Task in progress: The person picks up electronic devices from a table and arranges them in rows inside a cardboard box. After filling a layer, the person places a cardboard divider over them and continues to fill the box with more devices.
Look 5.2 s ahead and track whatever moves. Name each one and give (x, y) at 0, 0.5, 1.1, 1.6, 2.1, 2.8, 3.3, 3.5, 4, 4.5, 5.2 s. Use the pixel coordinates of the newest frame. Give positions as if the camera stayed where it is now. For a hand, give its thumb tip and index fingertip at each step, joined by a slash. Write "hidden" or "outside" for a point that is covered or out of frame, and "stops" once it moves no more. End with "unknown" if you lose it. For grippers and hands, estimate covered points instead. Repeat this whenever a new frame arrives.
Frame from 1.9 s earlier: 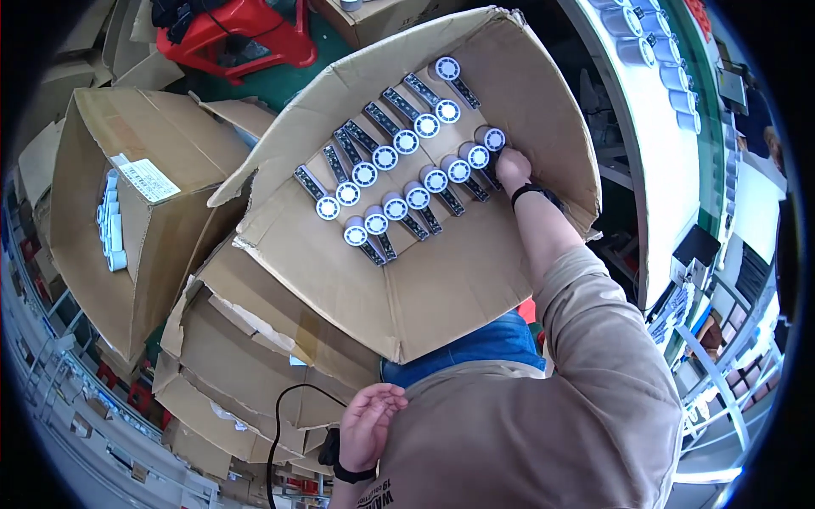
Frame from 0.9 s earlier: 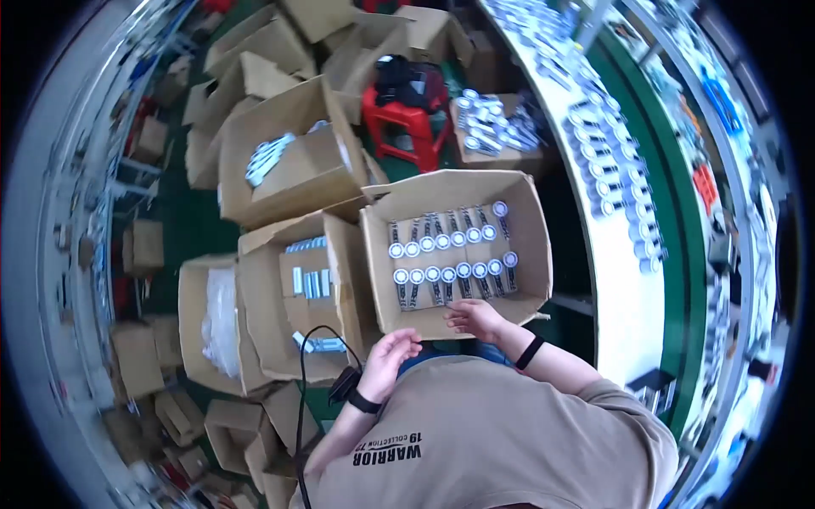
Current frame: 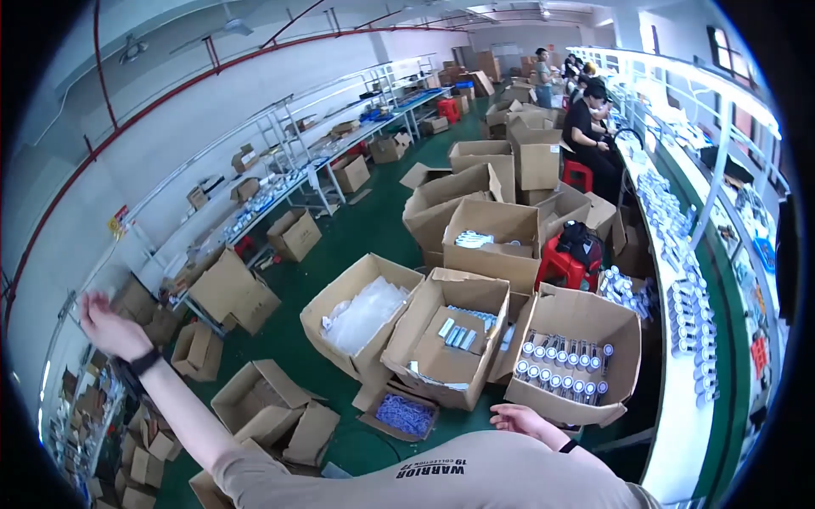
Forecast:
right hand: (505, 406)/(498, 406) (513, 423)/(508, 421) (517, 425)/(514, 429) (524, 398)/(521, 400) (494, 405)/(490, 407) (360, 445)/(358, 447) (330, 450)/(330, 451) (320, 452)/(320, 454) (298, 480)/(299, 480) (330, 502)/(329, 503) outside

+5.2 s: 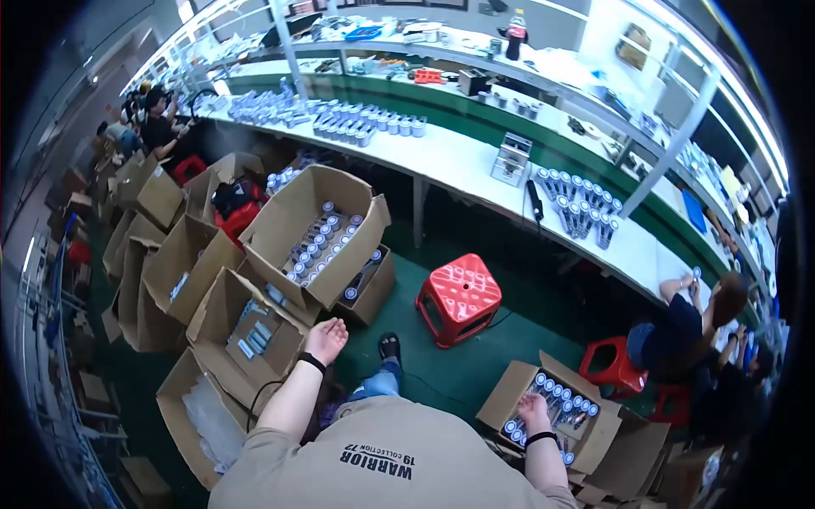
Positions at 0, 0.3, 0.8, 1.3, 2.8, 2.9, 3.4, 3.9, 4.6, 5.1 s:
flat cardboard divider sheet: hidden hidden hidden hidden (185, 282) (185, 282) (185, 282) (185, 282) (200, 283) (204, 283)
open cardboard box with rows of fans: (316, 235) (307, 233) (311, 234) (320, 245) (293, 248) stops
left hand: (335, 324)/(340, 324) (291, 291)/(292, 291) (308, 299)/(310, 306) (321, 332)/(321, 336) (276, 332)/(276, 334) (278, 326)/(279, 331) (300, 315)/(302, 323) (301, 317)/(304, 327) (293, 311)/(298, 321) (296, 310)/(301, 321)
right hand: (530, 397)/(529, 397) (447, 326)/(443, 328) (381, 234)/(385, 245) (376, 232)/(376, 237) (214, 253)/(217, 251) (215, 256)/(218, 255) (216, 258)/(218, 258) (213, 254)/(220, 253) (224, 247)/(226, 250) (232, 255)/(237, 256)

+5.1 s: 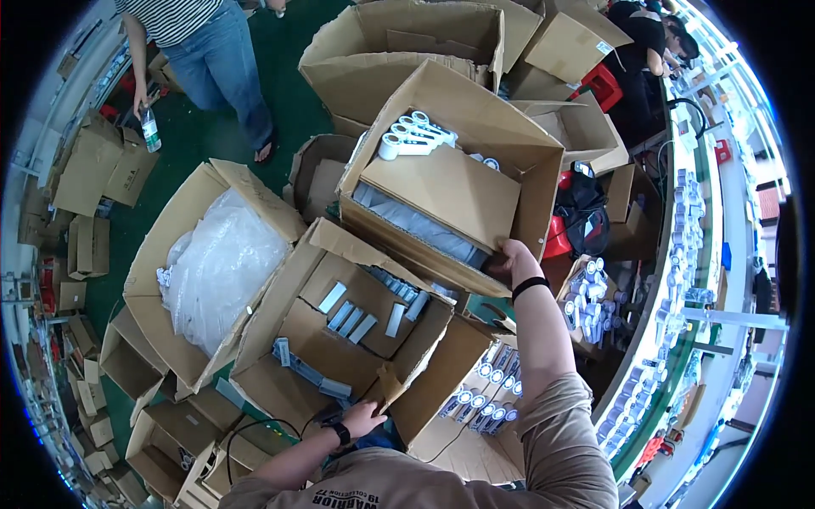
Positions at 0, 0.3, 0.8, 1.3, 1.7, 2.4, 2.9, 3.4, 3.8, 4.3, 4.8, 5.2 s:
flat cardboard divider sheet: (446, 192) (444, 193) (444, 184) (447, 190) (444, 189) (448, 189) (443, 186) (447, 190) (450, 190) (447, 185) (447, 191) (478, 214)
right hand: (496, 241)/(493, 244) (494, 242)/(491, 247) (507, 227)/(503, 228) (496, 235)/(493, 239) (491, 233)/(491, 237) (500, 224)/(499, 225) (490, 224)/(493, 227) (492, 228)/(506, 228) (501, 217)/(505, 221) (505, 215)/(502, 216) (511, 231)/(511, 232) (534, 262)/(537, 259)

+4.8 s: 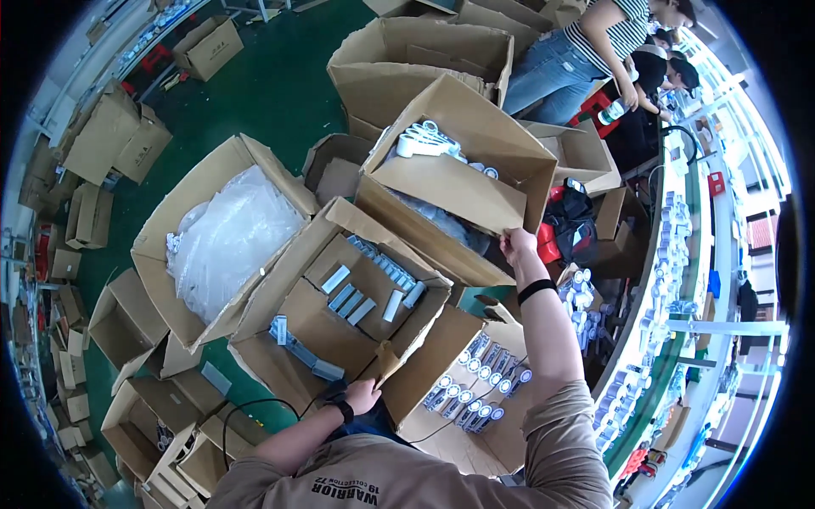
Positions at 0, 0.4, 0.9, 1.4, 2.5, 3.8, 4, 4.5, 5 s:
flat cardboard divider sheet: (453, 190) (476, 199) (535, 375) (461, 384) (472, 379) stops
pair of white handheld fans: hidden hidden hidden hidden (579, 489) (578, 476) (576, 477) (566, 499) (547, 502)
left hand: (382, 392)/(372, 389) (378, 391)/(371, 385) (421, 401)/(425, 390) (414, 388)/(413, 375) (434, 387)/(438, 368) (365, 415)/(366, 405) (371, 428)/(373, 419) (371, 426)/(373, 417) (383, 434)/(386, 427)
right hand: (507, 229)/(508, 230) (527, 250)/(530, 247) (565, 465)/(568, 459) (488, 450)/(493, 448) (496, 436)/(491, 428) (566, 473)/(579, 474) (564, 474)/(578, 476) (550, 495)/(566, 496) (539, 489)/(548, 497)

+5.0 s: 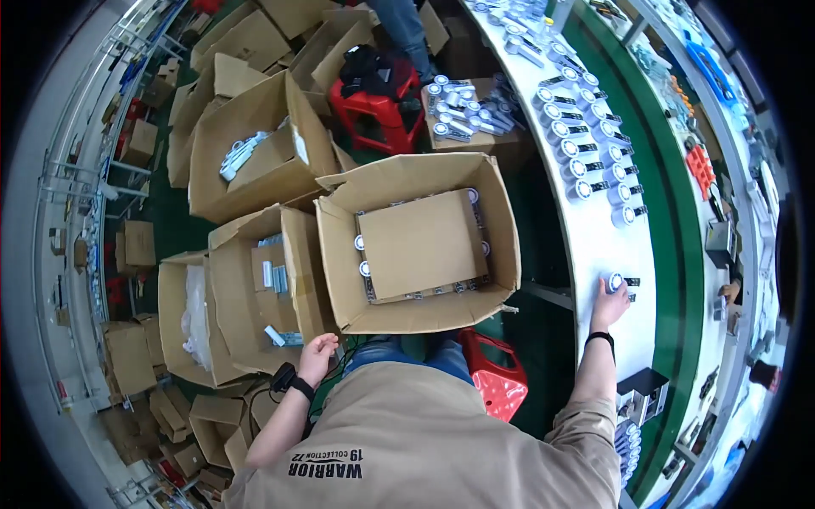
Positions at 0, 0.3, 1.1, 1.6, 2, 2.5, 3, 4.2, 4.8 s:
pair of white handheld fans: (621, 286) (614, 282) (610, 291) (400, 222) (358, 218) (369, 217) (357, 223) stops
left hand: (331, 343)/(333, 336) (335, 345)/(338, 338) (338, 351)/(340, 345) (319, 367)/(321, 361) (292, 378)/(296, 374) (291, 377)/(295, 373) (311, 337)/(316, 330) (355, 308)/(360, 303) (366, 314)/(367, 310)
right hand: (600, 280)/(623, 280) (606, 277)/(621, 283) (612, 313)/(615, 300) (407, 249)/(418, 244) (362, 239)/(371, 238) (368, 239)/(378, 239) (396, 263)/(412, 262) (566, 214)/(566, 204) (628, 215)/(626, 208)

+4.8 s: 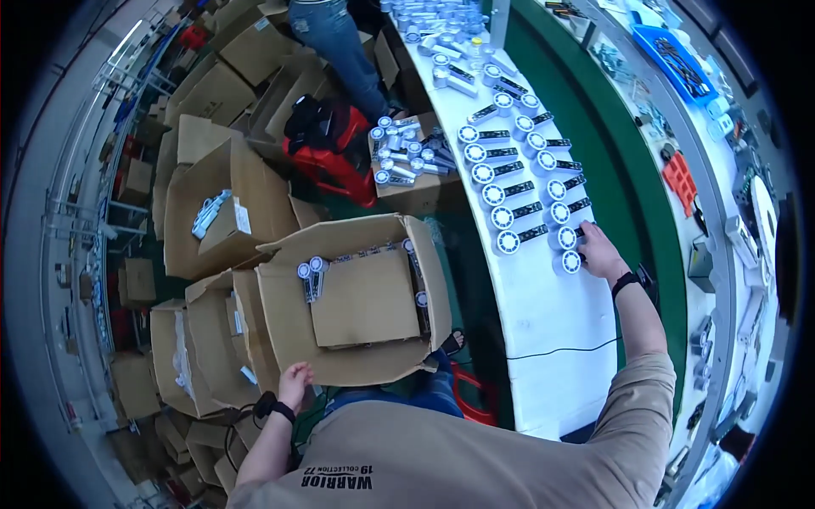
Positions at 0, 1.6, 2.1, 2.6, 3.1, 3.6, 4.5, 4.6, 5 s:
pair of white handheld fans: (572, 248) (349, 268) (335, 272) stops
pair of white handheld fans: (565, 199) (565, 199) (565, 199) (563, 204) (574, 206) (443, 270) (379, 262) (380, 262) (376, 255)
left hand: (303, 368)/(306, 364) (265, 399)/(269, 394) (284, 381)/(289, 377) (333, 382)/(338, 379) (345, 384)/(349, 381) (317, 382)/(323, 378) (270, 409)/(275, 405) stops
right hand: (584, 262)/(583, 253) (342, 279)/(355, 283) (414, 270)/(419, 264) (581, 214)/(575, 206) (586, 226)/(585, 216) (447, 298)/(458, 298) (373, 277)/(383, 280) (373, 277)/(383, 279) (371, 275)/(381, 272)

